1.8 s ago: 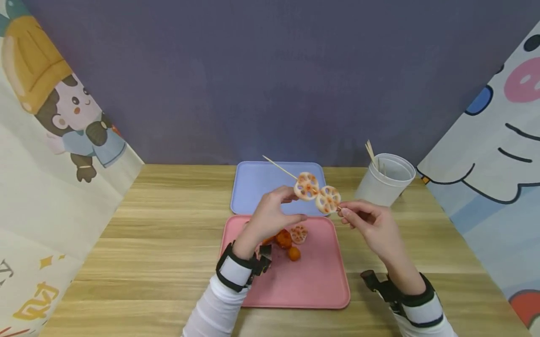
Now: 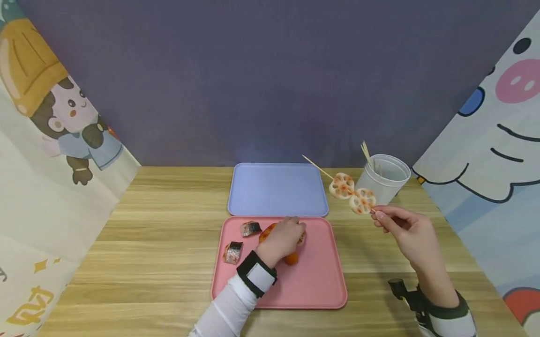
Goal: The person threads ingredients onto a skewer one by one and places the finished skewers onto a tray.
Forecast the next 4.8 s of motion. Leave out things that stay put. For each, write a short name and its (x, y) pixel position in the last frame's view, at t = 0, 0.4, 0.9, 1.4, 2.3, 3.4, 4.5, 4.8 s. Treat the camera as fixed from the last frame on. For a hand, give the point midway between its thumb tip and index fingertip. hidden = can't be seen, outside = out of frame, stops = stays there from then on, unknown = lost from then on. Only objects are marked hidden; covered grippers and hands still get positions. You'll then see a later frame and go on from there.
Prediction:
bamboo skewer: (339, 184) (332, 186) (320, 184) (309, 181) (296, 177) (281, 188) stops
lotus root slice: (363, 201) (355, 201) (342, 199) (333, 196) (321, 192) (308, 202) stops
lotus root slice: (342, 185) (335, 187) (322, 185) (312, 183) (299, 180) (285, 191) stops
lotus root slice: (301, 236) (302, 230) (292, 209) (276, 195) (240, 171) (221, 165) (230, 167) (230, 168)
left hand: (302, 239) (309, 232) (298, 211) (281, 195) (244, 169) (223, 160) (231, 165) (232, 166)
right hand: (380, 211) (372, 212) (359, 209) (349, 205) (338, 202) (326, 211) (329, 211) (330, 210)

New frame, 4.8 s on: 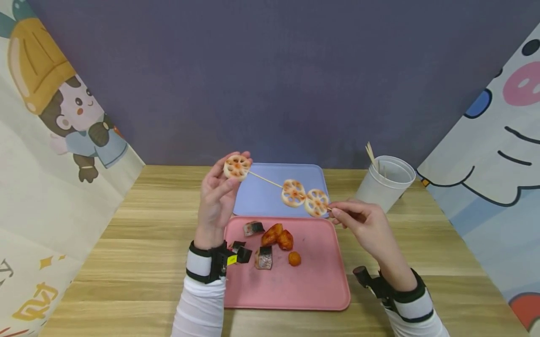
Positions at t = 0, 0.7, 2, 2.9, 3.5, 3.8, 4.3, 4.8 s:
bamboo skewer: (288, 189) (288, 190) (287, 195) (286, 198) (300, 181) (309, 177) (311, 183) (307, 188)
lotus root slice: (316, 203) (317, 203) (314, 208) (307, 216) (310, 198) (314, 191) (314, 192) (310, 198)
lotus root slice: (293, 193) (293, 193) (290, 197) (287, 200) (300, 182) (308, 177) (311, 183) (307, 187)
lotus root slice: (236, 168) (248, 172) (268, 185) (270, 183) (291, 168) (303, 166) (308, 174) (304, 179)
left hand: (237, 166) (250, 171) (269, 187) (271, 183) (240, 177) (221, 186) (201, 192) (192, 192)
right hand: (335, 211) (335, 210) (331, 218) (320, 229) (321, 212) (322, 203) (322, 204) (318, 208)

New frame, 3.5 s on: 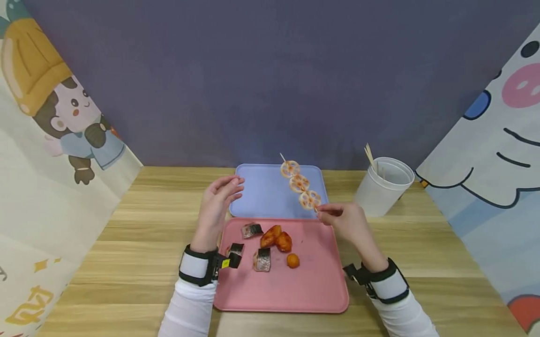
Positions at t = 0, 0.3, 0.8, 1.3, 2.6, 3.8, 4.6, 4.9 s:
bamboo skewer: (299, 183) (308, 179) (310, 184) (306, 189) stops
lotus root slice: (290, 169) (302, 168) (307, 175) (303, 180) stops
left hand: (238, 179) (219, 187) (199, 194) (190, 194) (192, 194) (236, 184) (239, 186) (243, 185)
right hand: (321, 213) (321, 205) (321, 206) (318, 209) (315, 196) (384, 165) (388, 159) (391, 156)

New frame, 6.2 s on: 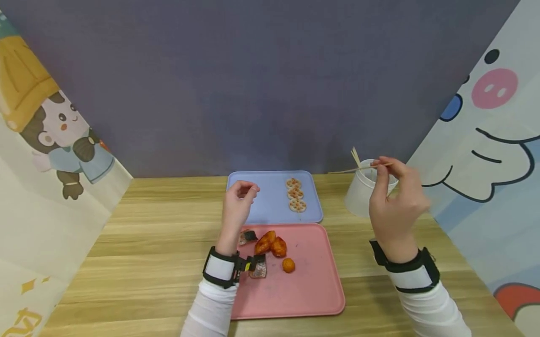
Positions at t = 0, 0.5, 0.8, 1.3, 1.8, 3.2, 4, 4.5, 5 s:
bamboo skewer: (354, 169) (327, 182) (314, 190) (307, 192) (306, 195) (274, 184) (277, 184) (286, 181) (303, 183)
left hand: (258, 187) (270, 188) (282, 190) (297, 198) (297, 203) (280, 185) (286, 188) (299, 203) (288, 236)
right hand: (387, 160) (359, 175) (343, 180) (329, 185) (326, 186) (321, 210) (317, 218) (324, 215) (343, 215)

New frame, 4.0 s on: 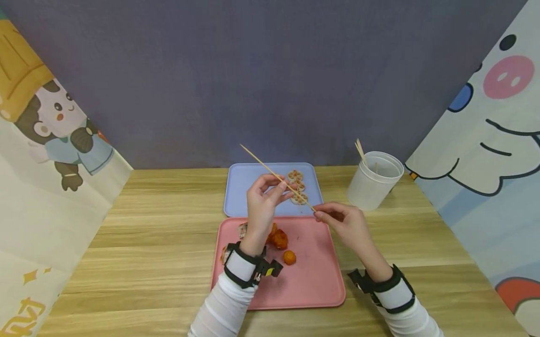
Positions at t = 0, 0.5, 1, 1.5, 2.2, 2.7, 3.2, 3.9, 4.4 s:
bamboo skewer: (278, 178) (287, 174) (305, 177) (316, 183) (318, 183) (309, 180) (298, 173) (292, 176) (293, 189)
orange glazed chicken piece: (280, 240) (280, 240) (280, 240) (280, 240) (281, 240) (279, 217) (268, 191) (239, 172) (228, 165)
left hand: (287, 181) (300, 197) (288, 230) (287, 239) (284, 240) (283, 219) (272, 192) (240, 172) (228, 163)
right hand: (318, 212) (326, 209) (345, 209) (356, 214) (358, 214) (353, 206) (345, 200) (341, 200) (342, 207)

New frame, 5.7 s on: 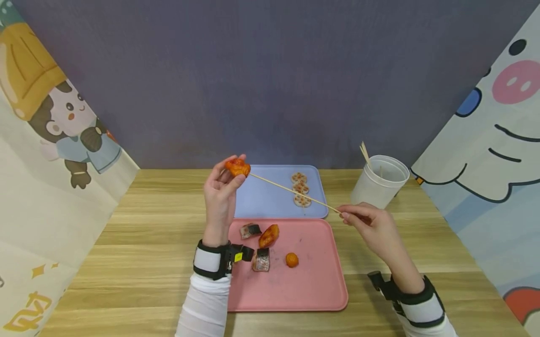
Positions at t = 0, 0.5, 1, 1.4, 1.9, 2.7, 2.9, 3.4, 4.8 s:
bamboo skewer: (294, 192) (288, 194) (286, 190) (286, 185) (287, 183) (289, 183) (288, 183) (290, 181) hidden
orange glazed chicken piece: (238, 168) (243, 169) (260, 174) (275, 178) (285, 185) (297, 192) (297, 194) (298, 193) (343, 191)
left hand: (241, 166) (247, 168) (264, 172) (280, 180) (291, 186) (304, 194) (304, 195) (304, 195) (272, 237)
right hand: (345, 213) (335, 220) (331, 222) (329, 222) (329, 219) (329, 220) (327, 221) (326, 221) (369, 218)

